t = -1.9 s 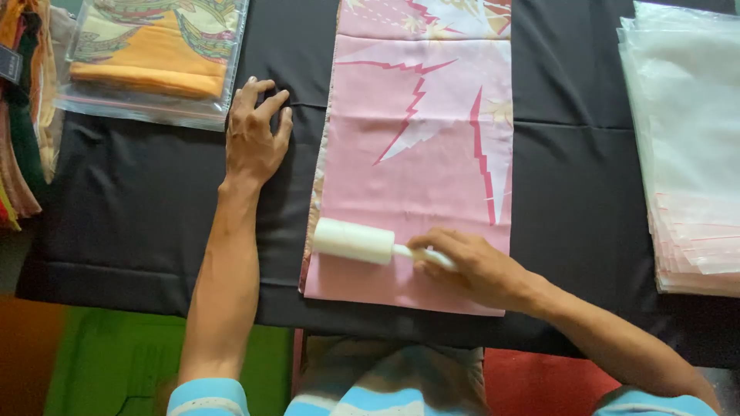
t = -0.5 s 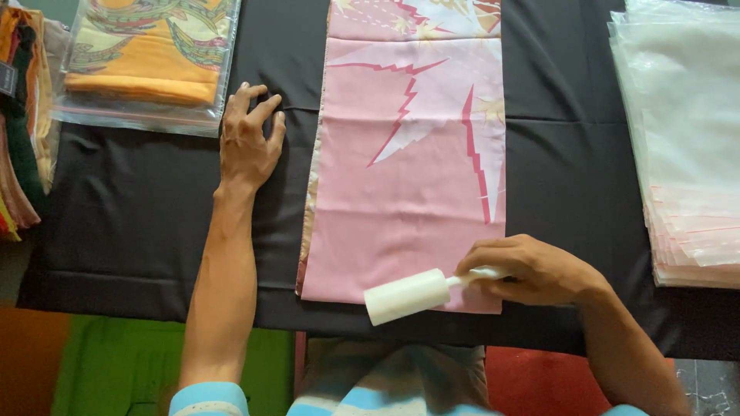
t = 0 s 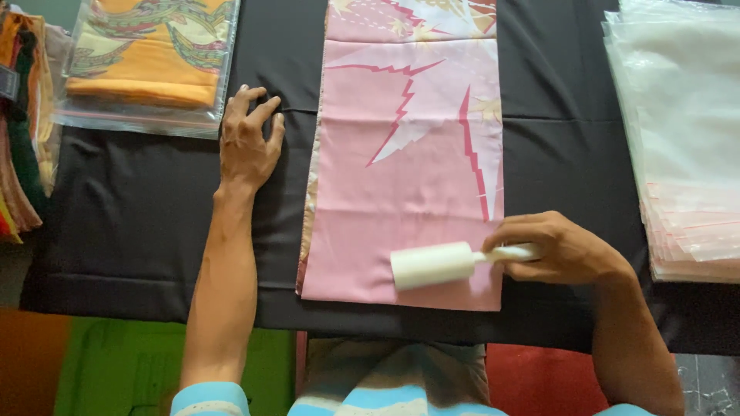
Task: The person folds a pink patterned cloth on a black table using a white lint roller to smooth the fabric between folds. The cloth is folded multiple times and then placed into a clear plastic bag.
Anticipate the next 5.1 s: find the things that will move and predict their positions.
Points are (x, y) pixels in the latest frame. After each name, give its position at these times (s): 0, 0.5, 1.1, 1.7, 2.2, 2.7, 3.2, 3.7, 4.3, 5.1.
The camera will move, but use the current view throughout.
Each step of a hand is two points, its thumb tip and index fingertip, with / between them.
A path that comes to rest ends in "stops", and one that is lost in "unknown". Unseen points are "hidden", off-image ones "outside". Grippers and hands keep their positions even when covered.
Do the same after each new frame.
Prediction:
white lint roller: (454, 261) (472, 240) (498, 163) (503, 240) (493, 155) (469, 203) (435, 178) (404, 104) (389, 76) (366, 74)
right hand: (501, 266)/(485, 255) (517, 251)/(501, 238) (528, 192)/(525, 179) (548, 245)/(530, 237) (522, 185)/(519, 170) (510, 220)/(498, 203) (469, 192)/(457, 183) (437, 128)/(433, 110) (417, 96)/(413, 82) (400, 91)/(397, 85)

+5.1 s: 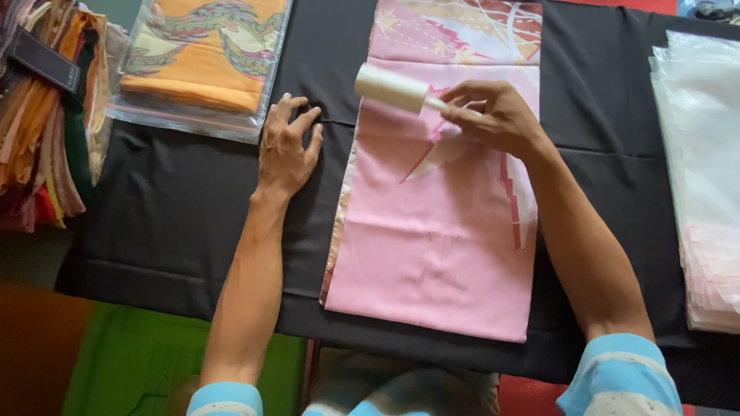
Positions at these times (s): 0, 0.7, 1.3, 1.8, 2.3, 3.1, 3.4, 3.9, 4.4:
white lint roller: (409, 94) (422, 48) (420, 46) (529, 50) (570, 32) (539, 134) (565, 76) (560, 68) (544, 146)
right hand: (442, 113)/(438, 106) (442, 73)/(443, 67) (447, 74)/(445, 70) (551, 76)/(554, 70) (587, 68)/(589, 62) (578, 151)/(571, 135) (591, 102)/(589, 94) (587, 95)/(584, 86) (578, 170)/(574, 155)

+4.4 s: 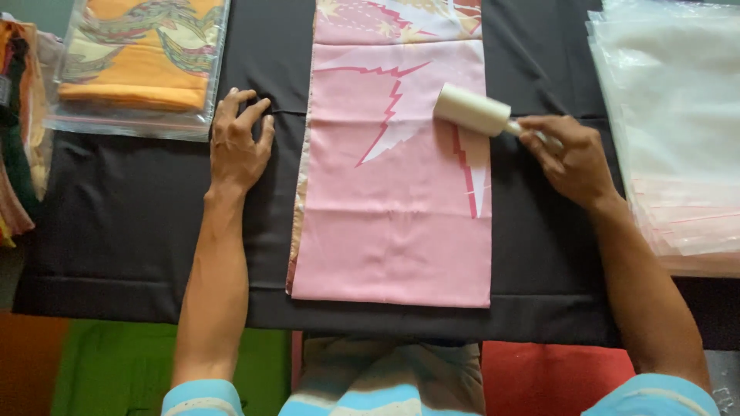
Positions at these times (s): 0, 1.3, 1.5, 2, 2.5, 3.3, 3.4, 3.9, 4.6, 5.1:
white lint roller: (490, 117) (476, 264) (488, 295) (439, 257) (422, 228) (391, 280) (385, 262) (368, 277) (370, 272) (437, 277)
right hand: (524, 137)/(519, 123) (522, 268)/(504, 255) (533, 294)/(511, 282) (488, 272)/(471, 254) (468, 246)/(455, 229) (441, 285)/(425, 273) (439, 274)/(422, 260) (420, 278)/(402, 269) (423, 281)/(406, 272) (487, 283)/(470, 268)

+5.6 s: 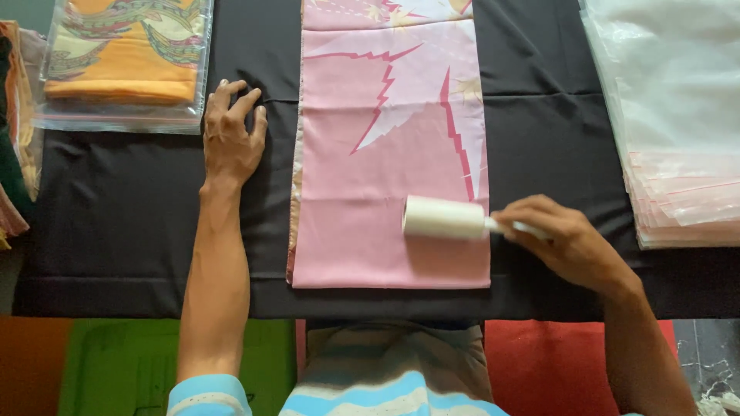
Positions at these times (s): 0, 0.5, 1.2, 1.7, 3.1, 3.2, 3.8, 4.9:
white lint roller: (465, 221) (499, 196) (585, 162) (571, 171) stops
pink patterned cloth: (390, 129) (390, 129) (390, 129) (390, 129) (390, 125) (391, 118) (391, 111) (392, 106)
left hand: (259, 108)/(258, 91) (259, 109)/(258, 90) (312, 140)/(315, 128) (377, 296)/(379, 279) (305, 256)/(313, 255) (304, 228)/(310, 226) (313, 166)/(316, 163) (317, 154)/(312, 157)
right hand: (510, 236)/(497, 218) (542, 220)/(528, 201) (596, 211)/(598, 200) (568, 225)/(569, 205) (482, 237)/(476, 230) (486, 223)/(481, 216) (479, 175)/(485, 172) (477, 166)/(485, 157)

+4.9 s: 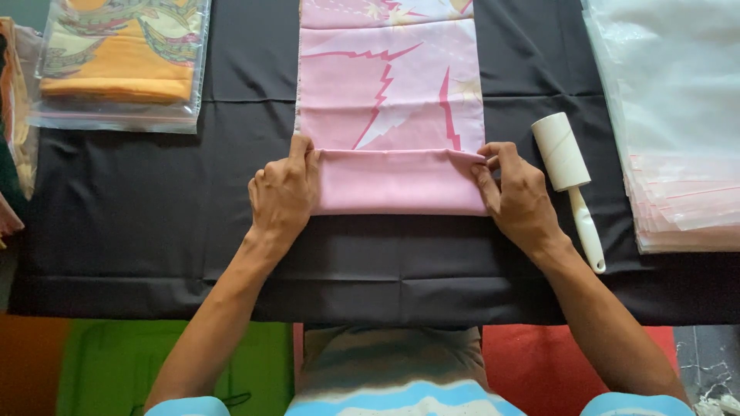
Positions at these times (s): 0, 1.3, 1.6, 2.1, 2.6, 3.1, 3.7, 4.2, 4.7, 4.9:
white lint roller: (568, 169) (568, 169) (568, 169) (568, 169) (566, 166) (388, 199) (452, 175) (391, 209) (426, 197) (471, 192)
left hand: (315, 152)/(310, 155) (379, 189)/(372, 143) (366, 197)/(348, 146) (319, 177)/(287, 130) (348, 203)/(346, 147) stops
right hand: (476, 165)/(485, 156) (372, 229)/(381, 161) (406, 225)/(414, 162) (490, 195)/(497, 160) (571, 195)/(581, 200) (413, 248)/(409, 218) (454, 224)/(463, 208) (399, 263)/(406, 238) (424, 247)/(432, 228) (465, 237)/(475, 222)

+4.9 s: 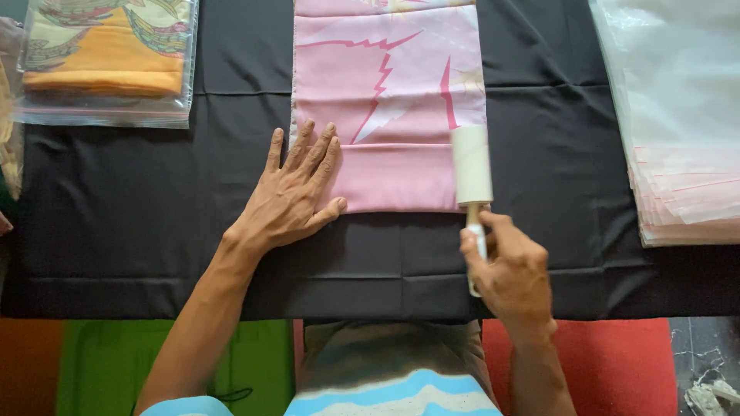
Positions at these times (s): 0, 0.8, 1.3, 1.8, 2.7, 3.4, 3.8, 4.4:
white lint roller: (473, 186) (427, 204) (465, 185) (317, 227) (363, 186) (468, 161) (378, 203) (451, 191)
left hand: (346, 203)/(339, 144) (346, 200)/(341, 140) (277, 138)/(284, 103) (193, 110)/(245, 98) (305, 157)/(306, 145) (311, 178)/(312, 142) (311, 211)/(312, 156) (307, 211)/(312, 155)
right hand: (466, 232)/(477, 216) (430, 260)/(438, 235) (456, 247)/(469, 224) (335, 276)/(333, 242) (368, 240)/(370, 210) (455, 217)/(462, 200) (389, 256)/(391, 222) (449, 253)/(453, 233)

